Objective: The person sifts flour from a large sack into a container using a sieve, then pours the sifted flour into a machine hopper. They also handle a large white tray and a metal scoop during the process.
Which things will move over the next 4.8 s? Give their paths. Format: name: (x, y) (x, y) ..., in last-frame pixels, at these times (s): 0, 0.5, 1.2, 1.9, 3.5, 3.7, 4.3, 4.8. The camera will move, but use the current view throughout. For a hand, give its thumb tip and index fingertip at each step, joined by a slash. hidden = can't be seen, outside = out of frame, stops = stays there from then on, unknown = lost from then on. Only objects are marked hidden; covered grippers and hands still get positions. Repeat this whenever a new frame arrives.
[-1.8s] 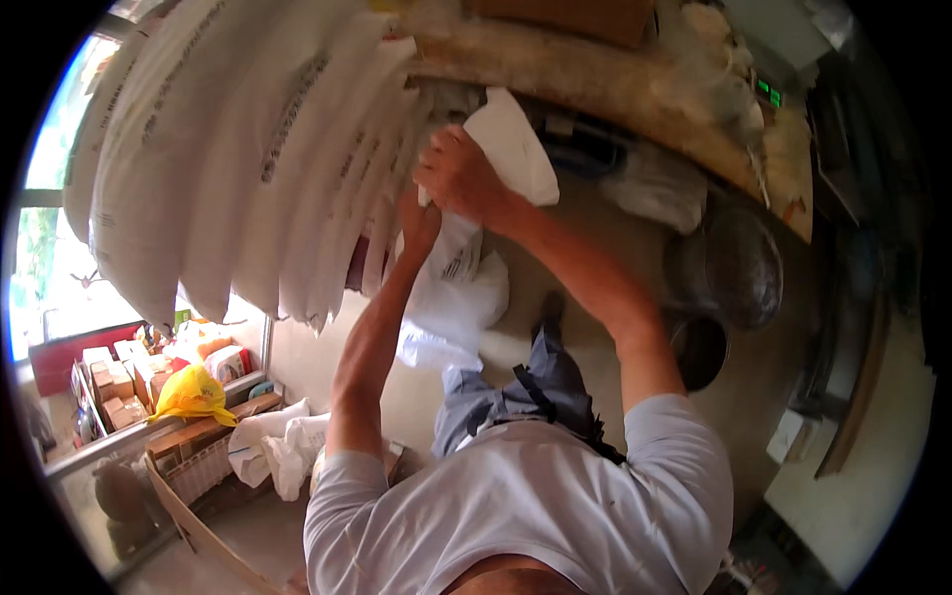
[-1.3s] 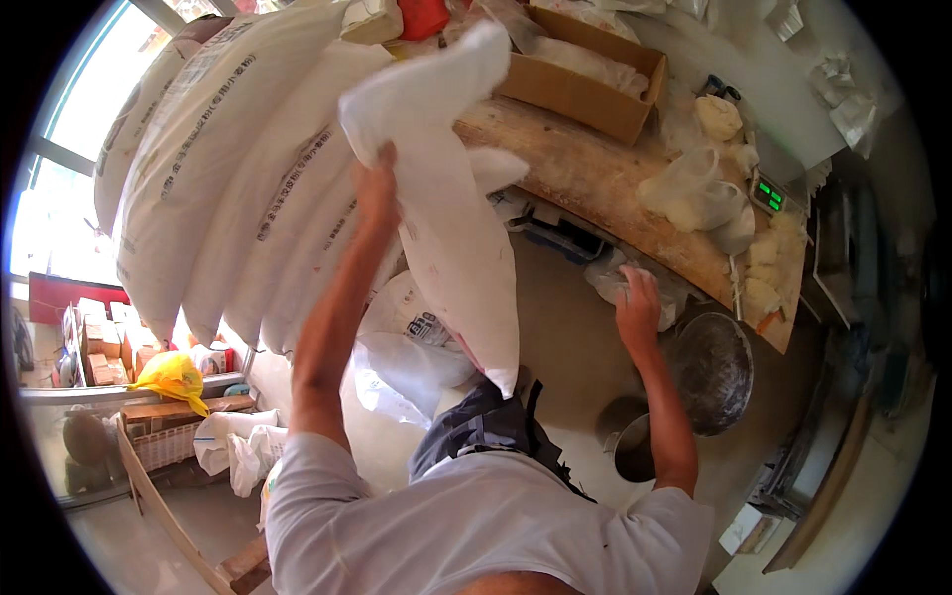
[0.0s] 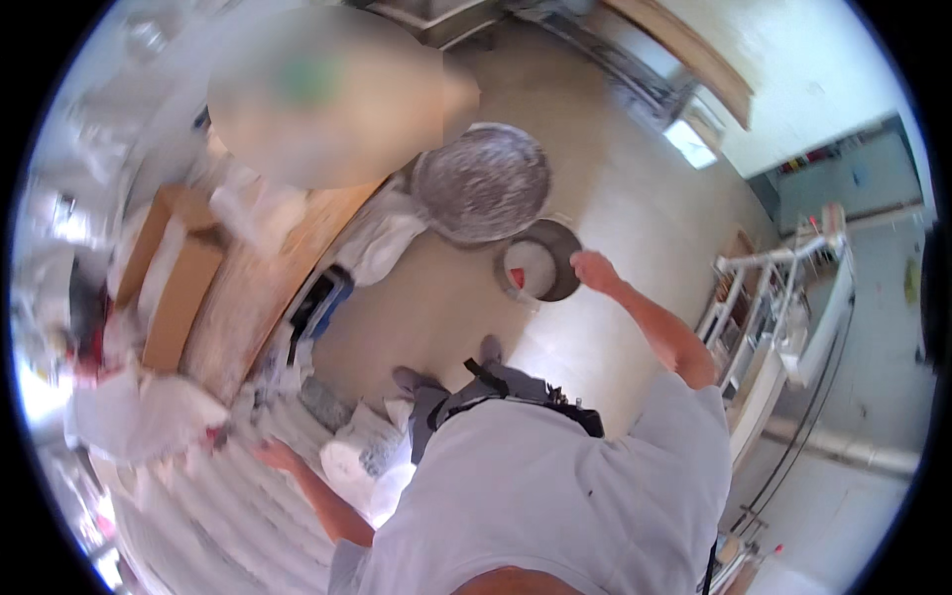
large rectangular metal tray: hidden hidden outside outside outside (578, 9) (579, 56) (518, 40)
left hand: (267, 435)/(249, 440) (427, 300)/(425, 291) (553, 267)/(553, 268) (569, 139)/(563, 139) (572, 61)/(568, 66) (593, 94)/(591, 96) (593, 115)/(586, 121) (530, 98)/(531, 103)
right hand: (579, 267)/(577, 266) (632, 380)/(631, 376) (693, 265)/(689, 264) (613, 58)/(608, 67) (593, 48)/(591, 49) (613, 80)/(611, 80) (610, 108)/(606, 105) (551, 79)/(551, 82)

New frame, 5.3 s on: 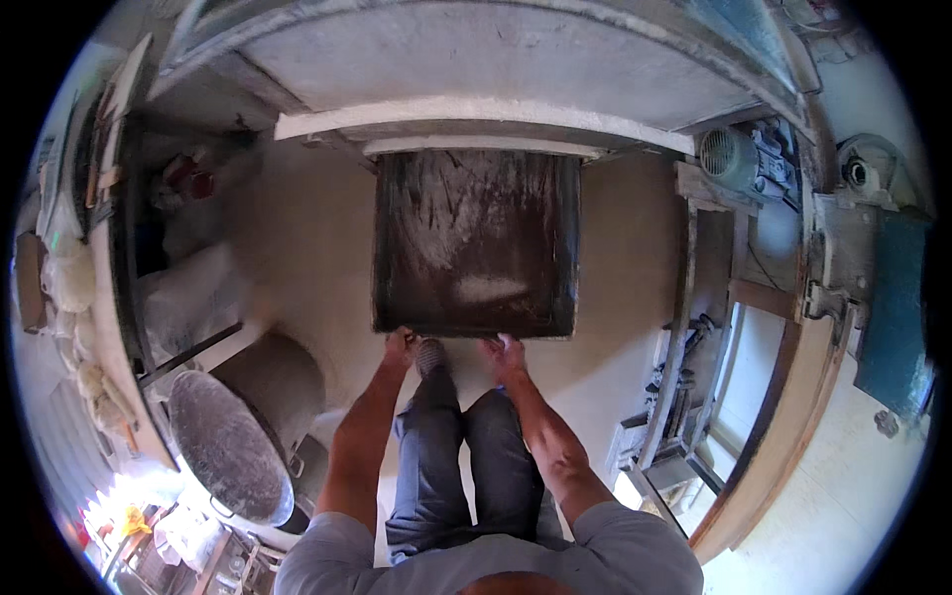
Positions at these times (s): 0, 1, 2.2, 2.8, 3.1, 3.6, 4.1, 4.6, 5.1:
large rectangular metal tray: (476, 238) (470, 176) stops
left hand: (405, 327)/(407, 326) (438, 220)/(425, 212) (456, 446)/(444, 425) (544, 526)/(526, 515) (573, 534)/(557, 526) (530, 558)/(517, 548) (513, 578)/(507, 570) outside outside
right hand: (499, 334)/(496, 328) (534, 224)/(534, 215) (823, 36)/(821, 50) unknown

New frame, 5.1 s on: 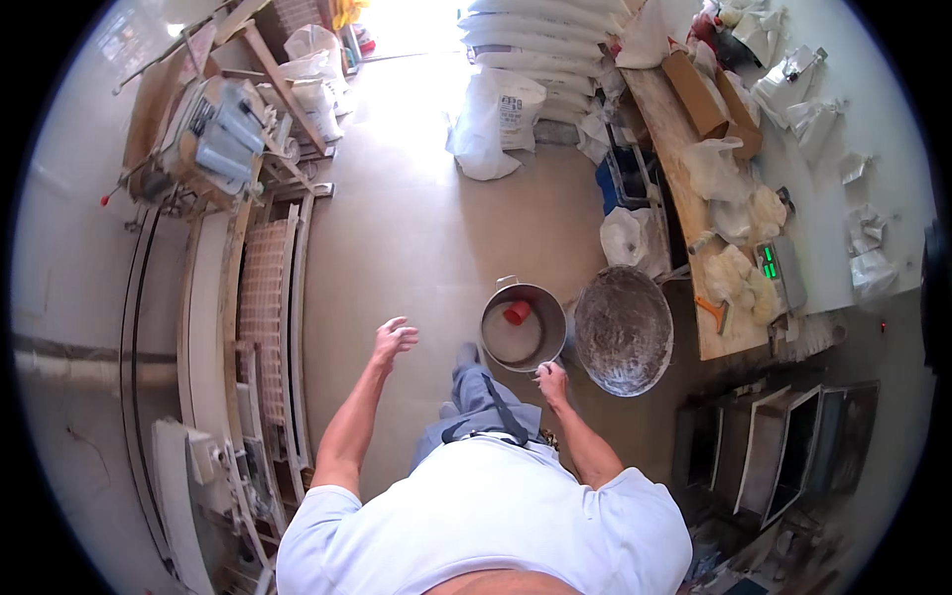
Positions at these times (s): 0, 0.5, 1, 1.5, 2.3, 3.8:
translucent white plastic bag: (478, 131) (478, 131) (478, 131) (443, 144) (457, 131) (457, 131)
full white flour sack with blue print: (518, 112) (518, 112) (518, 112) (518, 112) (518, 112) (517, 170)
left hand: (405, 330)/(404, 320) (407, 221)/(407, 220) (467, 138)/(470, 139) (474, 145)/(473, 143) (467, 89)/(465, 97) (524, 114)/(517, 110)
right hand: (542, 366)/(539, 366) (532, 212)/(530, 215) (505, 89)/(513, 90) (458, 110)/(459, 101) (543, 100)/(551, 93) (500, 213)/(504, 213)

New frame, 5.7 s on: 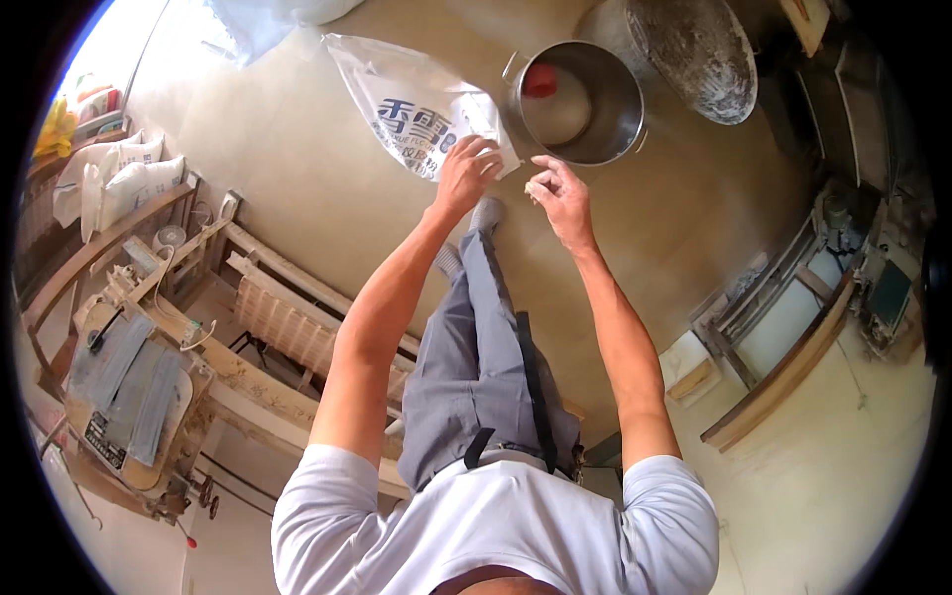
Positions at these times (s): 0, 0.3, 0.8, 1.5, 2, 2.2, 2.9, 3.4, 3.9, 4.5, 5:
steel cleaver: hidden hidden hidden hidden hidden hidden hidden (750, 119) (534, 166) (436, 185) (434, 195)
left hand: (495, 171)/(499, 160) (482, 184)/(492, 167) (437, 244)/(432, 241) (587, 277)/(581, 272) (688, 251)/(676, 250) (698, 233)/(688, 230) (576, 236)/(562, 242) (470, 166)/(459, 174) (468, 200)/(477, 199) (497, 193)/(492, 191) (503, 187)/(512, 185)
right hand: (529, 187)/(531, 165) (593, 248)/(592, 232) (745, 221)/(741, 219) (836, 67)/(834, 69) (819, 13)/(821, 7) (829, 32)/(830, 30) (858, 84)/(855, 94) (751, 133)/(750, 132) (566, 155)/(589, 156) (480, 167)/(489, 173) (483, 175)/(496, 171)

